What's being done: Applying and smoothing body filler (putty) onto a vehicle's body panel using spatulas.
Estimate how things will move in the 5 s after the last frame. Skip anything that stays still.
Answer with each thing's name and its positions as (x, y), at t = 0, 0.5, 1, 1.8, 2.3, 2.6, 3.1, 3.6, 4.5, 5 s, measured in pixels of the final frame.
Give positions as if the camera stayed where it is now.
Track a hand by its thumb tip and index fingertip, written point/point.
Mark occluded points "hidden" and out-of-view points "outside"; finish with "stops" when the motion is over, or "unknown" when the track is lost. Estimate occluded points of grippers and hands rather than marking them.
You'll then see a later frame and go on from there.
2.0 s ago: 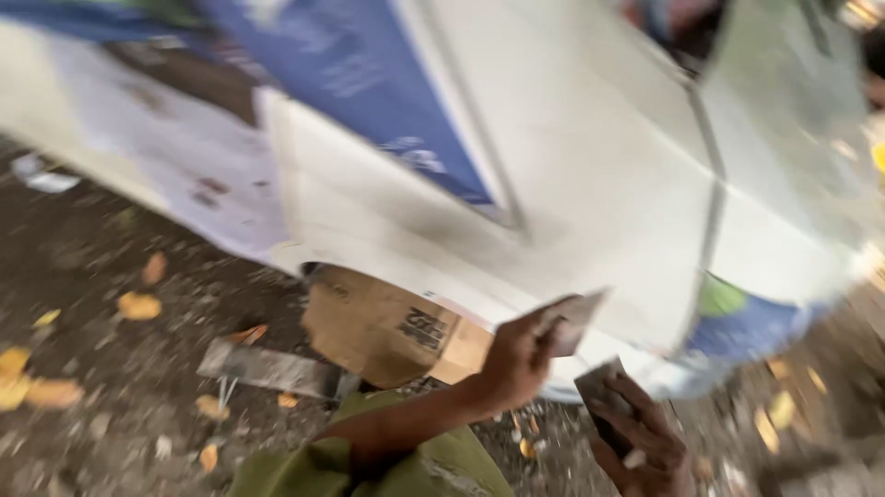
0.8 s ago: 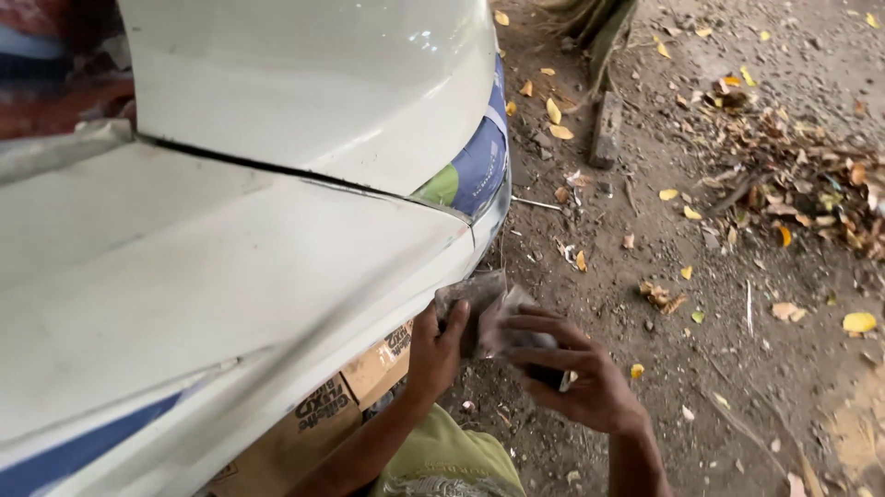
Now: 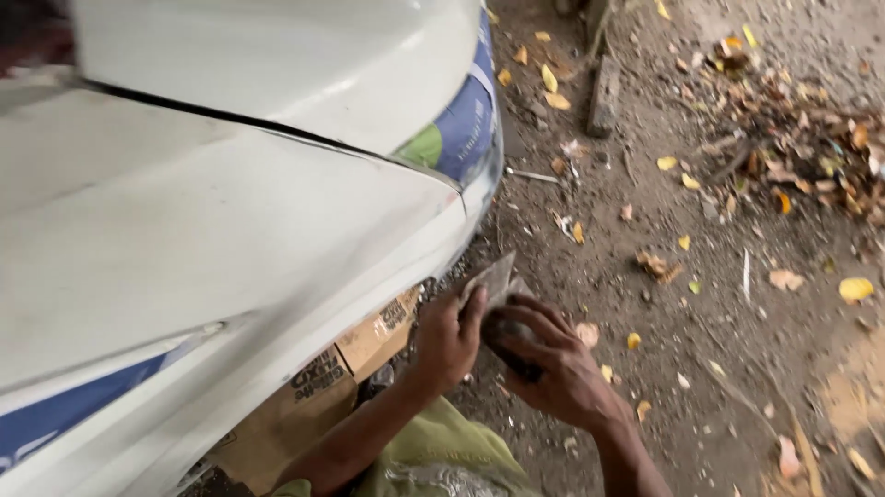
wide metal spatula with pink filler: (487, 287) (474, 293) (472, 297) (469, 294) (476, 275) (462, 267) (468, 281) (475, 280) (486, 272) (468, 286)
dark metal spreading spatula: (514, 331) (523, 324) (547, 321) (538, 307) (509, 317) (528, 307) (534, 314) (512, 321) (511, 322) (531, 304)
left hand: (478, 289)/(483, 273) (455, 281)/(467, 282) (455, 289)/(460, 296) (447, 281)/(460, 281) (468, 280)/(474, 272) (448, 271)/(452, 261) (454, 278)/(459, 294) (463, 284)/(467, 286) (478, 283)/(482, 258) (451, 275)/(464, 278)
right hand: (503, 369)/(485, 334) (518, 371)/(518, 339) (526, 360)/(514, 333) (529, 347)/(520, 316) (505, 357)/(483, 326) (520, 362)/(518, 330) (528, 354)/(509, 327) (516, 355)/(498, 326) (505, 360)/(485, 330) (524, 345)/(517, 319)

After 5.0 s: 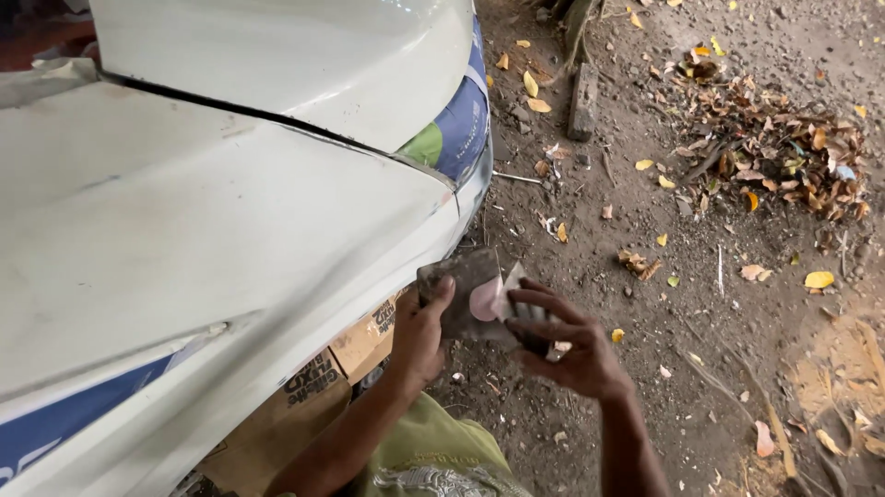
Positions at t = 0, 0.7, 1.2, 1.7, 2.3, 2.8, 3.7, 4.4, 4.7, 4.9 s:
wide metal spatula with pink filler: (463, 293) (471, 294) (433, 291) (435, 284) (404, 312) (390, 312) (376, 387) (332, 437) (303, 441) (291, 416)
dark metal spreading spatula: (526, 311) (532, 313) (513, 295) (494, 331) (516, 306) (559, 283) (456, 272) (344, 173) (331, 187) (328, 232)
left hand: (447, 281)/(459, 285) (454, 287)/(461, 292) (410, 279)/(422, 282) (426, 293)/(431, 270) (379, 299)/(399, 298) (368, 298)/(383, 297) (352, 370)/(365, 374) (301, 420)/(313, 426) (276, 421)/(293, 425) (258, 401)/(274, 406)
right hand: (518, 352)/(511, 326) (513, 353)/(496, 328) (507, 335)/(497, 311) (491, 374)/(475, 343) (539, 328)/(521, 282) (607, 296)/(581, 271) (434, 306)/(436, 264) (293, 194)/(331, 155) (278, 211)/(319, 170) (295, 264)/(320, 217)

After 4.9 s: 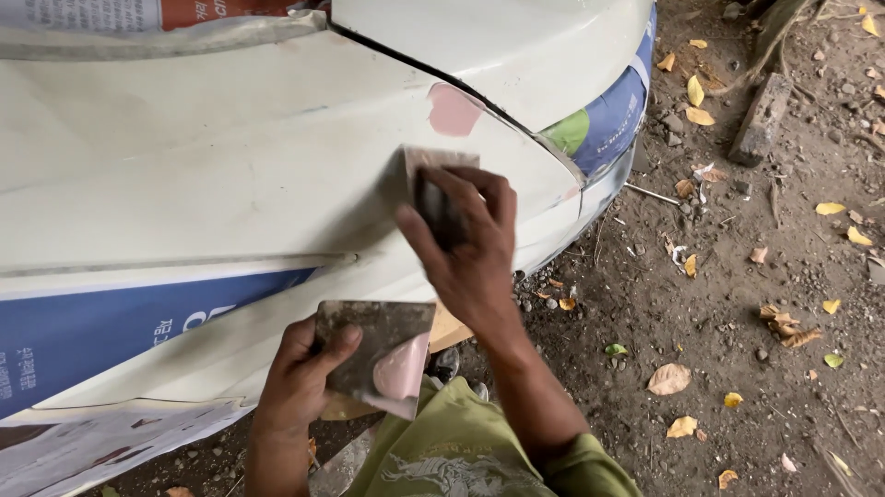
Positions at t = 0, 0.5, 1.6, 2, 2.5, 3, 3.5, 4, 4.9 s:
wide metal spatula with pink filler: (373, 355) (431, 289) (401, 379) (399, 382) (413, 319) (438, 301) (419, 346) (407, 357) (432, 291)
dark metal spreading spatula: (442, 193) (525, 292) (475, 155) (471, 171) (498, 301) (507, 330) (507, 194) (493, 186) (521, 296)
left hand: (350, 334)/(361, 343) (397, 264)/(406, 265) (381, 360)/(394, 356) (380, 365)/(394, 357) (399, 320)/(406, 327) (423, 284)/(424, 295) (403, 331)/(411, 337) (393, 341)/(396, 352) (405, 271)/(420, 288)
right hand: (408, 217)/(437, 178) (505, 341)/(502, 308) (419, 176)/(460, 137) (416, 192)/(446, 149) (493, 348)/(491, 309) (504, 372)/(493, 355) (471, 227)/(502, 186) (454, 214)/(489, 172) (502, 329)/(495, 301)

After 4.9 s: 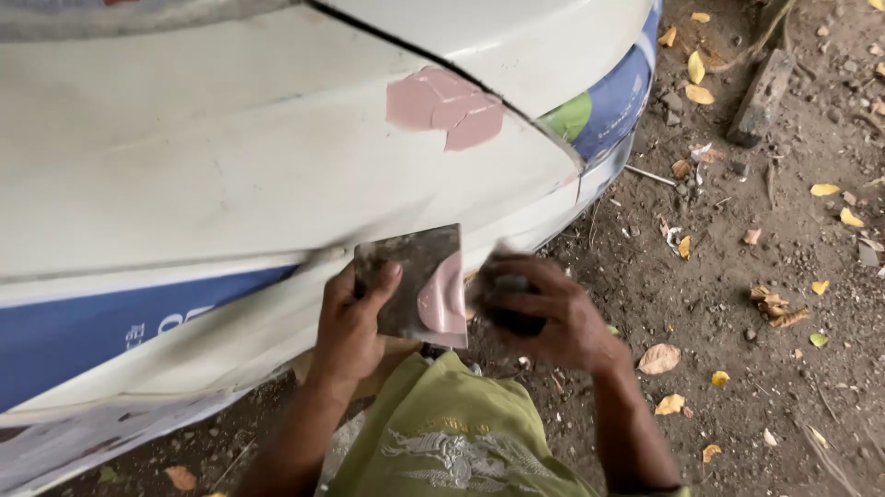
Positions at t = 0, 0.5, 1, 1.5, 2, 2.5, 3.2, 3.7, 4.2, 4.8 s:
wide metal spatula with pink filler: (413, 284) (373, 305) (389, 337) (426, 281) (426, 273) (406, 345) (398, 351) (398, 353) (393, 350) (401, 315)
dark metal spreading spatula: (507, 291) (498, 264) (505, 175) (487, 326) (484, 329) (515, 186) (512, 180) (510, 176) (513, 196) (503, 269)
left hand: (385, 264)/(402, 281) (363, 291)/(373, 292) (377, 320)/(382, 327) (412, 279)/(415, 288) (412, 260)/(411, 269) (394, 330)/(400, 329) (388, 333)/(393, 329) (391, 336)/(391, 330) (387, 336)/(388, 335) (394, 312)/(397, 320)
right hand: (487, 325)/(480, 296) (480, 306)/(473, 280) (458, 210)/(481, 182) (482, 375)/(476, 340) (488, 370)/(467, 341) (477, 212)/(534, 166) (479, 191)/(529, 158) (470, 192)/(526, 155) (475, 208)/(530, 171) (490, 299)/(501, 252)

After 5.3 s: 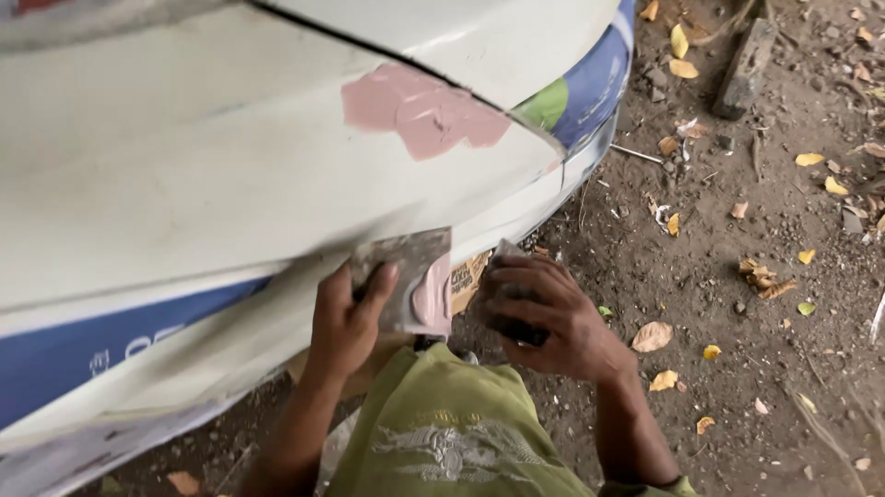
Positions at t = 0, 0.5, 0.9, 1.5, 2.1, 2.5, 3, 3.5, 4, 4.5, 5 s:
wide metal spatula with pink filler: (405, 282) (373, 320) (380, 326) (389, 325) (421, 293) (438, 275) (397, 301) (407, 315) (383, 368) (415, 385) (426, 378)
dark metal spreading spatula: (513, 294) (495, 230) (485, 199) (497, 178) (515, 296) (478, 324) (501, 297) (496, 336) (557, 284) (657, 269) (566, 293)
left hand: (384, 270)/(391, 277) (357, 306)/(359, 313) (368, 309)/(370, 309) (380, 309)/(379, 295) (401, 291)/(416, 286) (430, 296)/(430, 264) (377, 302)/(389, 291) (383, 294)/(385, 307) (360, 366)/(369, 372) (396, 386)/(401, 400) (407, 374)/(415, 385)
right hand: (490, 338)/(479, 308) (462, 272)/(477, 231) (450, 215)/(492, 176) (463, 197)/(512, 155) (488, 338)/(484, 297) (464, 361)/(448, 323) (492, 338)/(473, 323) (500, 383)/(480, 357) (562, 310)/(546, 275) (639, 281)/(630, 254) (566, 317)/(553, 293)

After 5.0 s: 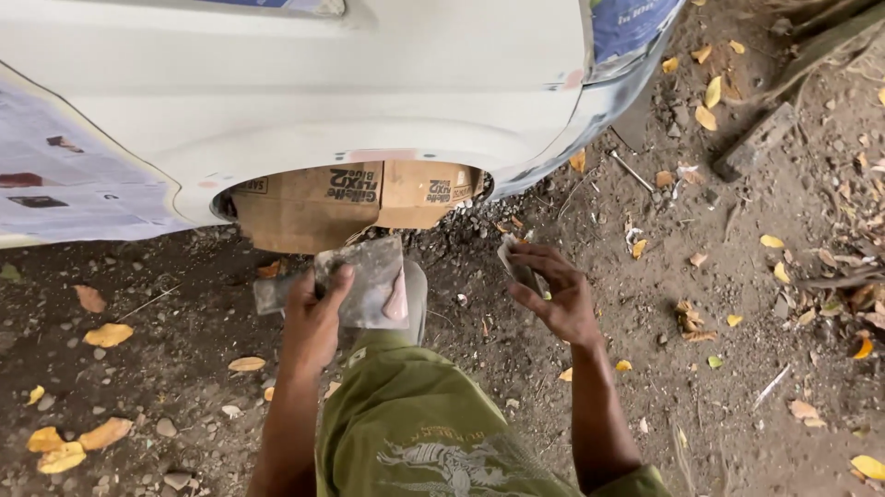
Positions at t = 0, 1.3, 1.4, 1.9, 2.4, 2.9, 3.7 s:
wide metal spatula with pink filler: (364, 283) (432, 198) (442, 216) (458, 219) (431, 217) (429, 193) (360, 125)
dark metal spreading spatula: (523, 268) (462, 228) (462, 253) (474, 275) (487, 248) (443, 256) (490, 243)
left hand: (348, 268)/(349, 287) (421, 193)/(423, 184) (432, 200)/(437, 205) (452, 193)/(458, 212) (438, 194)/(434, 206) (424, 176)/(427, 187) (346, 103)/(353, 115)
right hand: (513, 289)/(511, 264) (432, 259)/(451, 235) (422, 281)/(450, 254) (428, 302)/(470, 269) (441, 283)/(458, 235) (406, 280)/(430, 251) (507, 243)/(499, 234)

